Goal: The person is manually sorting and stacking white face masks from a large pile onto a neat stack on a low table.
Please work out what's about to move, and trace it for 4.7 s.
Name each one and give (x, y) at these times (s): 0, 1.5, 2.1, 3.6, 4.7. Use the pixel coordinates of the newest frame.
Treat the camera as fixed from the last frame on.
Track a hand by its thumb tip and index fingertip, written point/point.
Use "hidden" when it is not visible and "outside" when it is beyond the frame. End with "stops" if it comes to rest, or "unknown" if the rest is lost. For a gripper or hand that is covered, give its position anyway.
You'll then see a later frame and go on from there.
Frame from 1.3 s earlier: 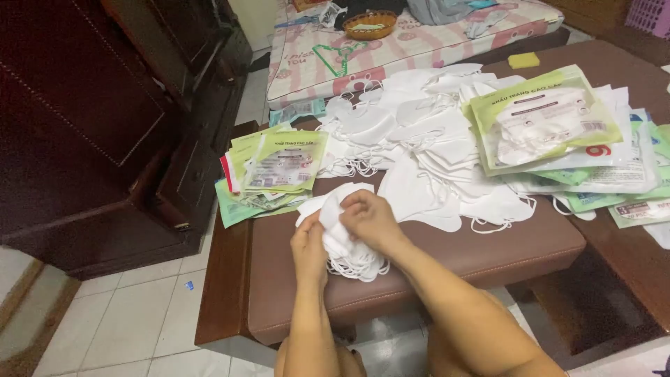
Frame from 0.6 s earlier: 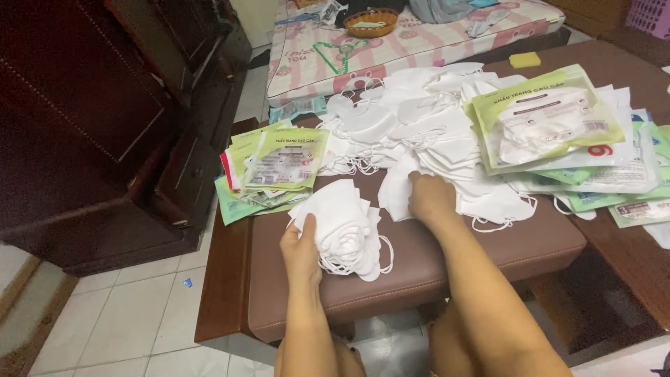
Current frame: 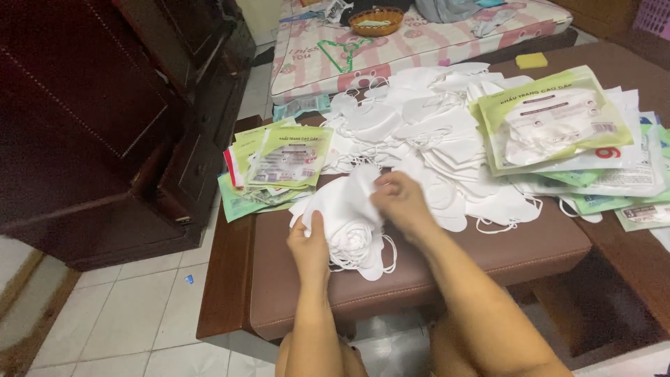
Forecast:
stack of white face masks: (337, 225) (336, 223) (303, 215) (338, 227) (293, 218)
white face mask: (354, 197) (343, 210) hidden hidden hidden
white face mask: (374, 260) (374, 260) (367, 242) (338, 221) (286, 217)
left hand: (318, 212)/(319, 209) (318, 212)/(314, 211) (275, 214)/(271, 212) (289, 205)/(305, 205) (263, 213)/(265, 216)
right hand: (375, 198)/(376, 184) (367, 212)/(364, 197) (365, 217)/(367, 200) (364, 197)/(363, 197) (383, 189)/(386, 183)

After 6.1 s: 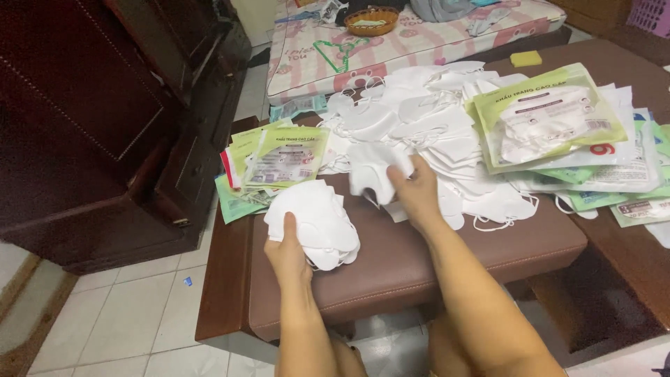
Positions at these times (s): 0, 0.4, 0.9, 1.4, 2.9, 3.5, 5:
stack of white face masks: (312, 223) (335, 229) (334, 225) (336, 223) (327, 223) (325, 223) (304, 223)
white face mask: (377, 173) (335, 219) (335, 214) hidden hidden hidden hidden
white face mask: hidden (424, 193) (404, 188) (391, 164) (326, 219) (319, 219) hidden
white face mask: hidden hidden hidden (403, 204) (400, 198) (400, 210) (301, 221)
left hand: (290, 211)/(281, 215) (292, 203)/(306, 204) (314, 213)/(308, 213) (318, 212)/(312, 212) (311, 221)/(314, 210) (305, 223)/(305, 212) (288, 216)/(279, 214)
right hand: (391, 166)/(398, 163) (344, 214)/(352, 193) (414, 192)/(424, 162) (410, 164)/(417, 159) (413, 185)/(419, 172) (407, 199)/(412, 189) (400, 205)/(406, 186)

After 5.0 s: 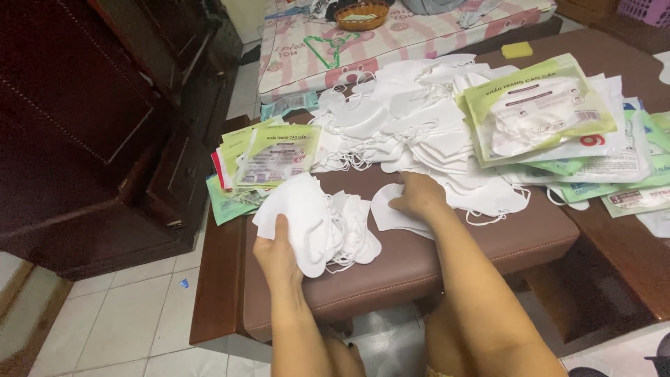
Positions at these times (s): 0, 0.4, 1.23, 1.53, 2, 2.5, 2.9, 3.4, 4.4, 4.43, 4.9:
stack of white face masks: (298, 222) (287, 219) (296, 229) (276, 224) (267, 226) (315, 236) (317, 237) (280, 221) (310, 228) (310, 229) (263, 224)
white face mask: (396, 210) (404, 210) (296, 229) hidden hidden hidden hidden hidden hidden hidden hidden
white face mask: hidden (354, 227) (354, 227) (335, 222) (346, 187) (313, 222) (316, 225) hidden hidden hidden hidden
white face mask: hidden hidden hidden hidden (342, 229) (342, 227) (342, 225) (342, 222) (312, 214) (312, 214) hidden
left hand: (283, 215)/(273, 214) (263, 213)/(258, 211) (278, 212)/(271, 213) (247, 217)/(254, 216) (239, 221)/(243, 221) (265, 207)/(287, 207) (286, 208)/(297, 209) (253, 218)/(258, 217) (285, 214)/(286, 206) (286, 215)/(284, 208) (238, 227)/(229, 226)
right hand: (395, 203)/(401, 183) (398, 188)/(402, 177) (346, 186)/(349, 180) (328, 217)/(338, 197) (360, 188)/(365, 175) (336, 221)/(333, 201) (343, 229)/(336, 218) (346, 219)/(350, 198) (331, 210)/(330, 207) (331, 207)/(331, 204) (344, 218)/(349, 204)

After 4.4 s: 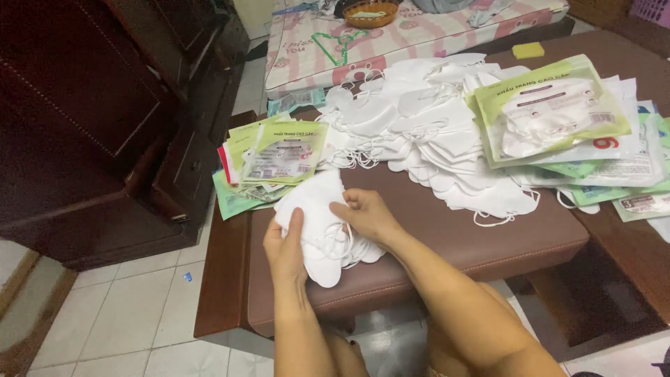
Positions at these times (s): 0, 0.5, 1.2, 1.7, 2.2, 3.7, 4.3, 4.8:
stack of white face masks: (314, 227) (267, 222) (325, 228) (326, 229) (327, 228) (326, 229) (333, 237) (333, 232)
light green mask packet: (551, 109) (551, 109) (551, 109) (551, 109) (551, 109) (551, 109) (469, 200) (465, 218)
white face mask: hidden (338, 224) (321, 211) (321, 217) hidden hidden hidden hidden
white face mask: hidden hidden hidden hidden (447, 152) (417, 149) (350, 214) (330, 222)
left hand: (290, 213)/(288, 206) (242, 224)/(233, 223) (301, 216)/(302, 203) (302, 213)/(296, 212) (303, 210)/(297, 209) (300, 212)/(295, 210) (307, 214)/(304, 212) (306, 213)/(301, 211)
right hand: (336, 206)/(335, 203) (348, 218)/(353, 204) (340, 206)/(340, 196) (422, 165)/(419, 153) (439, 168)/(435, 161) (438, 161)/(459, 140) (370, 208)/(368, 178) (434, 184)/(448, 156)

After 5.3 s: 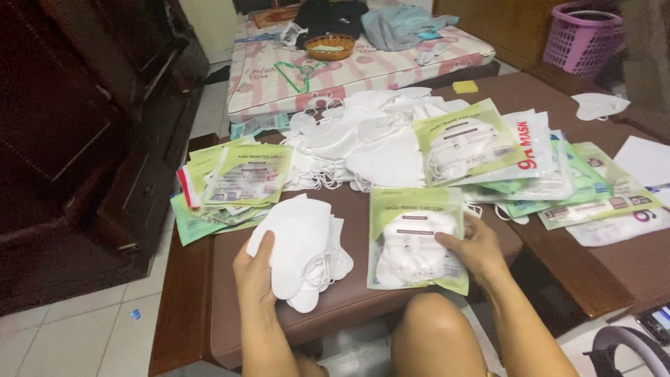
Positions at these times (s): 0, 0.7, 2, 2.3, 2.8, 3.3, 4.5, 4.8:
stack of white face masks: (295, 249) (295, 249) (309, 237) (310, 239) (321, 236) (332, 236) (326, 227) (319, 224)
light green mask packet: (418, 239) (490, 124) (483, 131) stops
white face mask: (385, 161) (385, 161) (377, 168) (374, 177) (375, 182) (338, 217) (322, 220) (314, 218)
left hand: (272, 234)/(265, 231) (268, 236)/(268, 231) (285, 219)/(280, 216) (284, 220)/(280, 217) (303, 216)/(297, 215) (323, 203)/(318, 204) (294, 205)/(302, 204) (303, 210)/(296, 205)
right hand: (435, 239)/(462, 218) (534, 130)/(531, 124) (405, 164)/(406, 158) (400, 162)/(403, 143) (393, 159)/(396, 147) (353, 186)/(352, 179) (349, 196)/(351, 193) (325, 196)/(339, 170)

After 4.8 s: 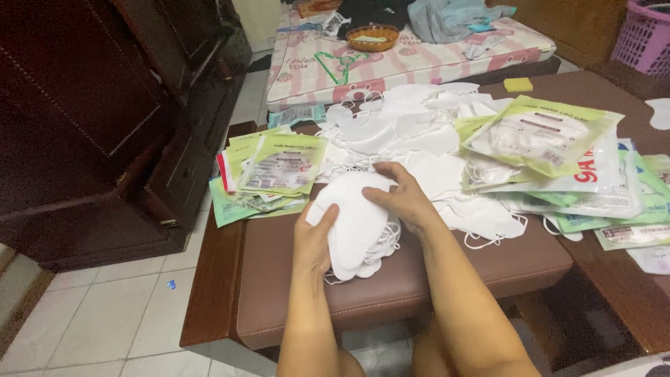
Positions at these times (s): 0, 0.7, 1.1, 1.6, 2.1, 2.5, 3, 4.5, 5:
stack of white face masks: (352, 222) (341, 217) (262, 216) (303, 217) (317, 223) (314, 219) (311, 219) (317, 219) (317, 221)
white face mask: hidden hidden (365, 215) (360, 212) (330, 208) (315, 212) hidden hidden hidden
left hand: (338, 206)/(330, 201) (336, 216)/(340, 202) (246, 226)/(251, 214) (298, 213)/(294, 203) (300, 203)/(310, 203) (301, 208)/(299, 209) (298, 208)/(296, 209) (306, 208)/(298, 207) (306, 210)/(298, 208)
right hand: (361, 193)/(376, 167) (352, 182)/(355, 161) (375, 192)/(382, 179) (378, 209)/(385, 189) (348, 199)/(352, 184) (368, 213)/(381, 190) (380, 203)/(385, 195) (426, 208)/(415, 181) (425, 204)/(418, 190)

